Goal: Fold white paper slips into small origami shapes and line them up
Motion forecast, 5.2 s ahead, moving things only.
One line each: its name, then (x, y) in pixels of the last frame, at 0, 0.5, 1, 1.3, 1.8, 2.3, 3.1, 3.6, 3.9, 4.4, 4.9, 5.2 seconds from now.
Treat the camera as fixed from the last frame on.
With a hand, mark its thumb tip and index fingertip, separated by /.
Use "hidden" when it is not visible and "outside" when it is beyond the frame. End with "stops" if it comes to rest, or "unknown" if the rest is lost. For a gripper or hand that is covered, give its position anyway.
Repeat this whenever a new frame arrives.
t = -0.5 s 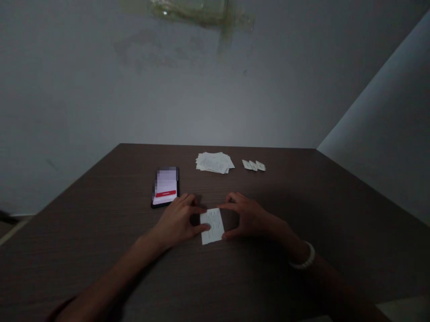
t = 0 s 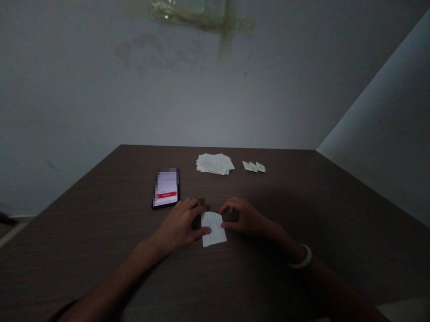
white paper slip: (214, 229) (213, 228) (212, 229) (213, 231) (215, 231) (212, 231) (213, 209) (217, 212) (215, 219) (216, 222) stops
left hand: (209, 231)/(209, 211) (209, 228)/(209, 219) (204, 229)/(213, 223) (210, 243)/(218, 230) (210, 236)/(215, 234) (211, 231)/(216, 222) (203, 219)/(210, 216) (211, 221)/(213, 216) (211, 212)/(211, 210) (211, 214)/(212, 217) stops
right hand: (223, 226)/(221, 216) (222, 226)/(220, 218) (225, 223)/(220, 227) (227, 225)/(220, 229) (224, 229)/(219, 228) (220, 229)/(221, 224) (223, 204)/(223, 215) (221, 209)/(218, 205) (220, 214)/(215, 206) (220, 212)/(219, 211) stops

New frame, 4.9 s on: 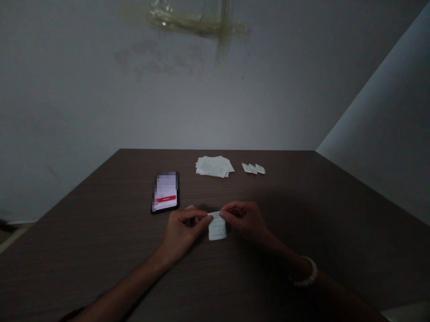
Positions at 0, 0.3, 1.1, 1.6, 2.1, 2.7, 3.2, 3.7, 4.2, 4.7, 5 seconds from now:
white paper slip: (217, 226) (217, 226) (217, 229) (218, 233) (217, 234) (216, 230) (214, 234) stops
right hand: (221, 215)/(220, 217) (221, 215)/(220, 217) (220, 217)/(221, 220) (217, 222)/(218, 223) (217, 224)/(217, 225) (223, 218)/(224, 221) (221, 221)/(222, 224) (219, 222)/(218, 224) (219, 230)/(219, 225) (220, 240)/(220, 224) (219, 248)/(219, 224)

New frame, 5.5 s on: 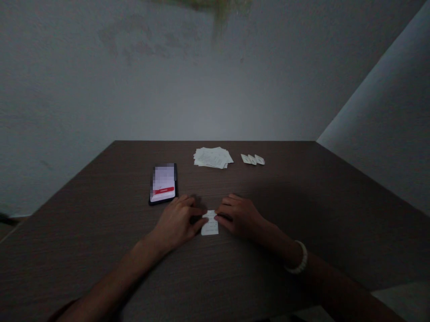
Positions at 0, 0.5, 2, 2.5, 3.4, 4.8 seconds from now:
white paper slip: (210, 223) (210, 223) (210, 222) (212, 219) (217, 213) (212, 210)
left hand: (207, 219)/(206, 215) (207, 221)/(202, 219) (206, 226)/(206, 213) (207, 217)/(210, 217) (205, 224)/(214, 224) (210, 222)/(212, 215)
right hand: (216, 217)/(218, 216) (218, 218)/(209, 213) (217, 237)/(217, 212) (219, 212)/(220, 216) (226, 217)/(218, 209) (224, 211)/(224, 209)

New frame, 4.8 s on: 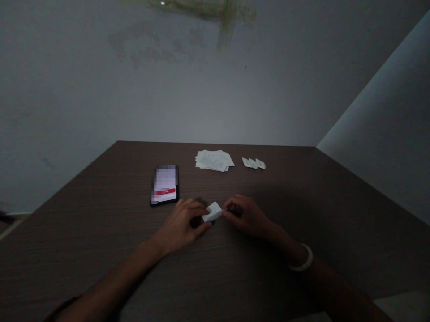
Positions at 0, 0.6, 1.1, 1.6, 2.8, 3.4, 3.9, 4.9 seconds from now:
left hand: (211, 224)/(213, 217) (208, 220)/(208, 213) (206, 220)/(208, 217) (205, 220)/(206, 215) (206, 225)/(210, 222) (206, 228)/(211, 230) (207, 235)/(212, 235) (208, 235)/(214, 234)
right hand: (225, 214)/(225, 212) (220, 218)/(218, 201) (222, 216)/(213, 216) (221, 223)/(212, 226) (226, 214)/(221, 216) (232, 216)/(220, 213) (224, 223)/(218, 214) (224, 225)/(219, 212)

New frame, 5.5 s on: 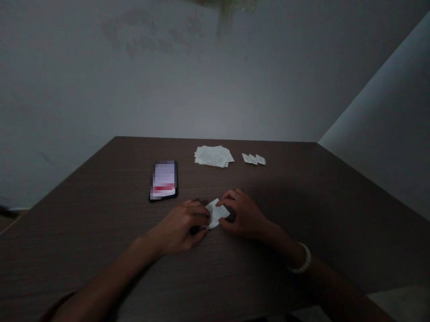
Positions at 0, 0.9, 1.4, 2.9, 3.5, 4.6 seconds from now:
left hand: (207, 231)/(212, 232) (206, 223)/(211, 224) (210, 213)/(209, 217) (210, 210)/(211, 209) (209, 215)/(210, 215) (202, 224)/(207, 229)
right hand: (222, 222)/(217, 207) (219, 222)/(217, 202) (218, 222)/(216, 196) (219, 221)/(216, 196) (220, 224)/(216, 206) (221, 225)/(219, 215)

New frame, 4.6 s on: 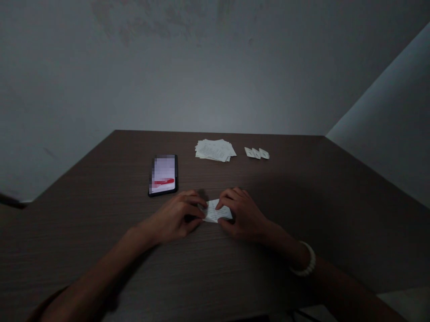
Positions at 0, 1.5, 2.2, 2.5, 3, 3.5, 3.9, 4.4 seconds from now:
left hand: (201, 220)/(207, 225) (212, 209)/(209, 212) (211, 208)/(209, 210) (209, 208)/(208, 205) stops
right hand: (222, 221)/(219, 211) (221, 220)/(216, 202) (221, 221)/(215, 201) (220, 221)/(215, 201) (220, 223)/(217, 215) (220, 222)/(212, 215) (217, 216)/(216, 216) (214, 212)/(214, 211)

